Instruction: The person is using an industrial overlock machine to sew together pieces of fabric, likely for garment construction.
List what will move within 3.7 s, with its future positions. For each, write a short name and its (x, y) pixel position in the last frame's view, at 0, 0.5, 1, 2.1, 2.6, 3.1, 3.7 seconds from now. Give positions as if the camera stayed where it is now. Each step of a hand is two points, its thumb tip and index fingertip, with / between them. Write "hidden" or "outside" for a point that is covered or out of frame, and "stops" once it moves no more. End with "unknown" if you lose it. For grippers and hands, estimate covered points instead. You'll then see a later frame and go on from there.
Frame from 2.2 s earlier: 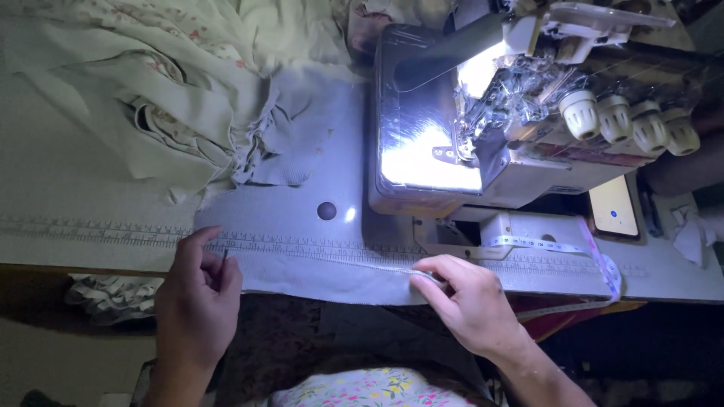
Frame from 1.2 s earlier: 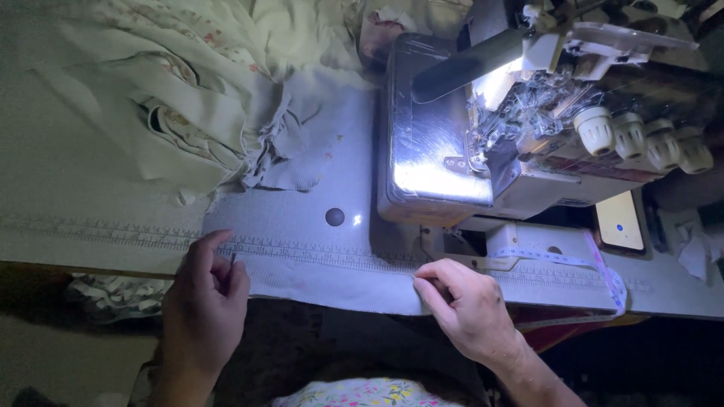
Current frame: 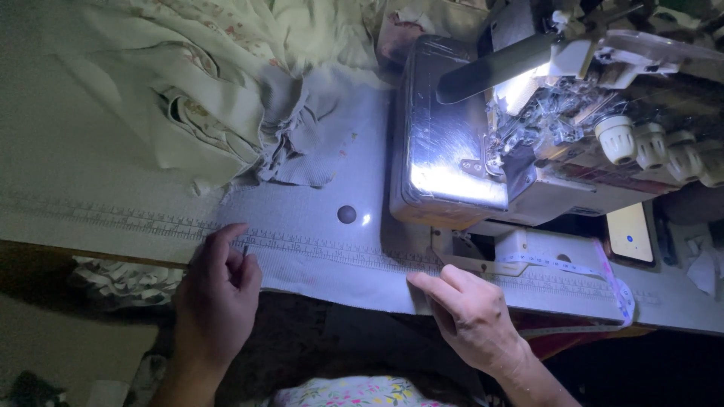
white ribbed fabric strip: (339, 283) (368, 273) (422, 187) (504, 181) (509, 175) (482, 150) (443, 199)
small white fabric offcut: hidden hidden hidden hidden hidden (538, 175) (539, 252)
left hand: (249, 258)/(243, 229) (261, 250)/(254, 219) (326, 151)/(331, 117) (493, 211)/(512, 178) (515, 208)/(516, 186) (500, 177)/(472, 190) (412, 248)/(439, 240)
right hand: (428, 287)/(415, 276) (479, 281)/(462, 263) (524, 206)/(518, 206) (533, 174)/(525, 166) (560, 186)/(584, 164) (566, 173)/(595, 168) (554, 257)/(564, 243)

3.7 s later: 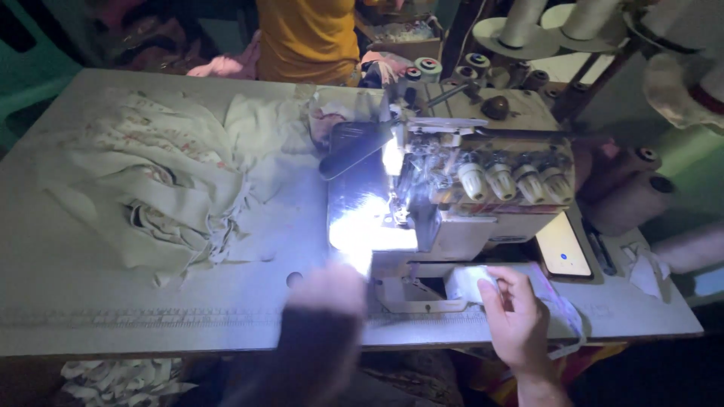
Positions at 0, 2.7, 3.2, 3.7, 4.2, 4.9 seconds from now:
white ribbed fabric strip: (356, 251) (355, 391) outside hidden hidden (415, 369)
white floral garment piece: (162, 198) (162, 198) (162, 198) (161, 209) (220, 238) (335, 307)
left hand: (338, 297)/(357, 286) (351, 368)/(364, 354) (218, 228)/(220, 232) (123, 164)/(123, 172) (112, 183)/(126, 176) (376, 239)/(386, 219)

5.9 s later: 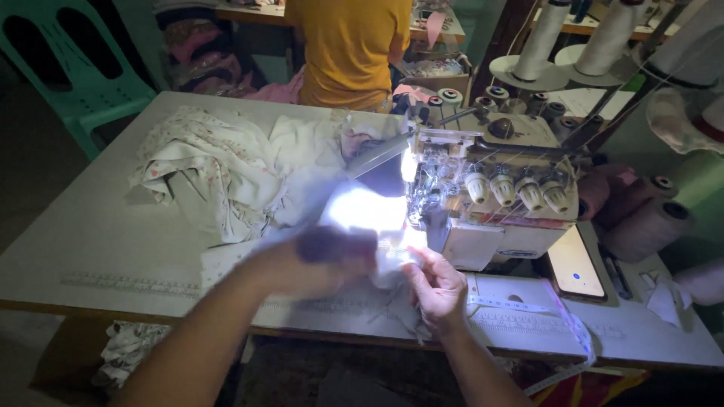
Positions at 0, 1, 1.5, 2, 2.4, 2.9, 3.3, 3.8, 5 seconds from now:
white ribbed fabric strip: (409, 314) (444, 353) (406, 343) (406, 343) (401, 341) (397, 339) (407, 318) (403, 335) (418, 336)
white floral garment piece: (356, 226) (338, 268) stops
left hand: (350, 272)/(369, 268) (427, 339)/(431, 302) (407, 322)/(426, 304) (397, 304)/(399, 317) (395, 308)/(401, 320) (394, 307)/(388, 322) (404, 330)/(390, 315) (409, 331)/(403, 337) (412, 344)/(418, 346)
right hand: (410, 269)/(412, 247) (469, 296)/(469, 291) (419, 346)/(423, 314) (426, 320)/(422, 318) (428, 316)/(423, 320) (422, 332)/(428, 282) (422, 323)/(439, 277) (420, 328)/(429, 282) (430, 324)/(423, 315)

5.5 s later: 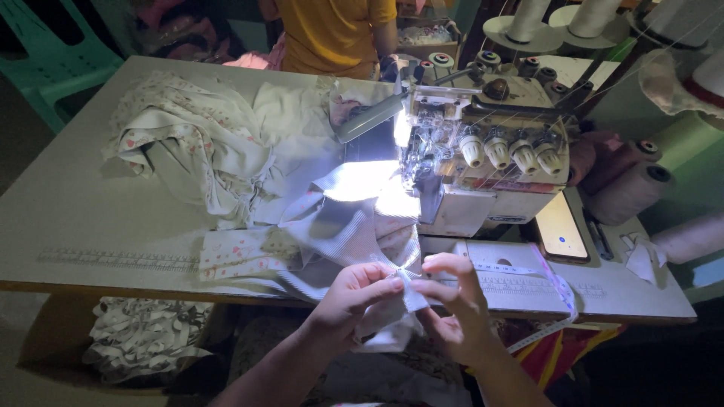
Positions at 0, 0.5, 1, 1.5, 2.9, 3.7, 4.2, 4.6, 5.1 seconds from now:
white ribbed fabric strip: (396, 308) (401, 321) (394, 316) (386, 319) (404, 222) (403, 225) (403, 228) (404, 216) (397, 224)
white floral garment piece: (336, 230) (336, 230) (336, 230) (336, 230) (336, 230) (336, 230) (359, 237) (362, 232) (365, 222)
left hand: (402, 283)/(405, 289) (407, 293)/(406, 298) (412, 311)/(409, 295) (395, 289)/(392, 290) (404, 203)/(397, 197) (405, 195)/(398, 192) (405, 192)/(400, 194) (384, 193)/(374, 192) (391, 170)/(384, 176)
right hand: (416, 300)/(418, 285) (414, 308)/(410, 301) (415, 295)/(417, 292) (409, 307)/(412, 307) (401, 244)/(414, 241) (404, 247)/(410, 241) (413, 236)/(413, 206) (406, 239)/(409, 208) (408, 238)/(409, 207)

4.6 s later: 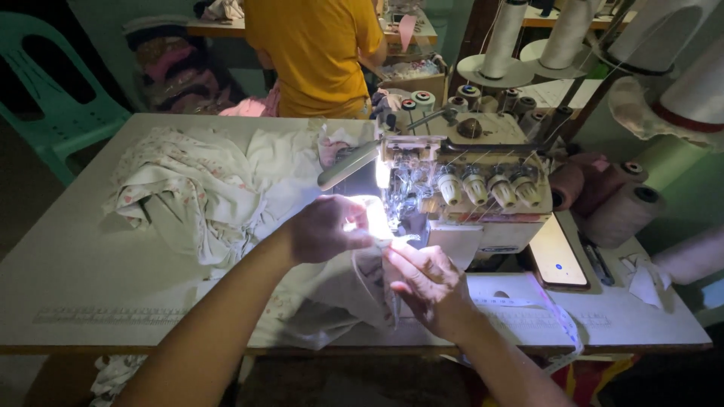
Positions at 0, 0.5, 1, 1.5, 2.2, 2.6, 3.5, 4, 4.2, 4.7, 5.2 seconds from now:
white ribbed fabric strip: (387, 260) (382, 268) (384, 270) (385, 270) (387, 272) (387, 265) (367, 251) (365, 257) (371, 264) (388, 252) (389, 247)
white floral garment piece: (334, 288) (339, 276) (350, 271) (343, 263) (343, 266) (337, 264) (336, 311) (342, 315) (340, 318) (320, 287) (336, 326)
left hand: (366, 238)/(357, 238) (374, 213)/(368, 219) (372, 215)/(378, 214) (387, 223)/(384, 199) (375, 268)/(386, 251) (353, 312)/(362, 310) (326, 250)/(319, 271) (330, 260)/(331, 265) (349, 269)/(349, 268) (364, 257)/(380, 254) (371, 243)/(381, 246)
right hand: (390, 284)/(391, 252) (392, 283)/(391, 251) (393, 282)/(391, 249) (395, 270)/(399, 235) (402, 263)/(397, 239) (406, 264)/(397, 245) (385, 258)/(381, 252) (381, 262)/(380, 261) (366, 277)/(370, 281) (380, 291)/(381, 292) (395, 321)/(398, 326)

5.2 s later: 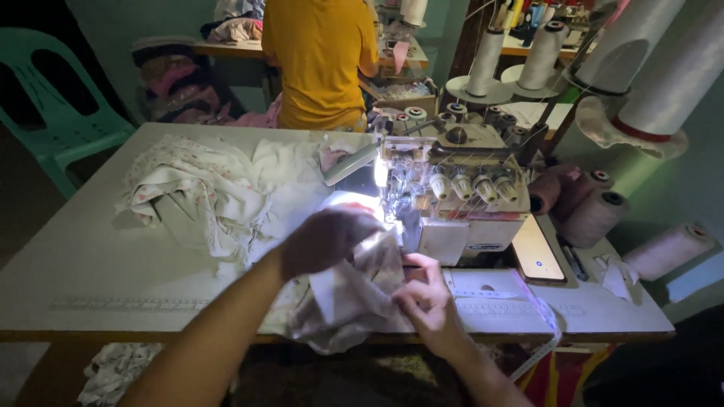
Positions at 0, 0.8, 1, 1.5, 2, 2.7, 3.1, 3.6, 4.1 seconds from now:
white ribbed fabric strip: (387, 235) (393, 257) (396, 254) (395, 259) (386, 225) (391, 236) (388, 234) (375, 232) (384, 238)
white floral garment piece: (345, 285) (336, 273) (332, 261) (329, 259) (344, 253) (332, 244) (336, 255) (342, 271) (344, 274)
left hand: (370, 231)/(380, 234) (390, 270)/(384, 274) (386, 264)/(388, 269) (412, 325)/(395, 250) (385, 233)/(378, 247) (388, 280)/(397, 262) (391, 252)/(394, 229) (355, 231)/(370, 229) (364, 264)/(361, 261)
right hand: (392, 299)/(395, 307) (389, 289)/(399, 289) (391, 289)/(400, 288) (403, 281)/(415, 283) (396, 238)/(399, 229) (418, 243)/(405, 243) (419, 242)/(407, 237) (399, 247)/(389, 236) (405, 242)/(397, 233)

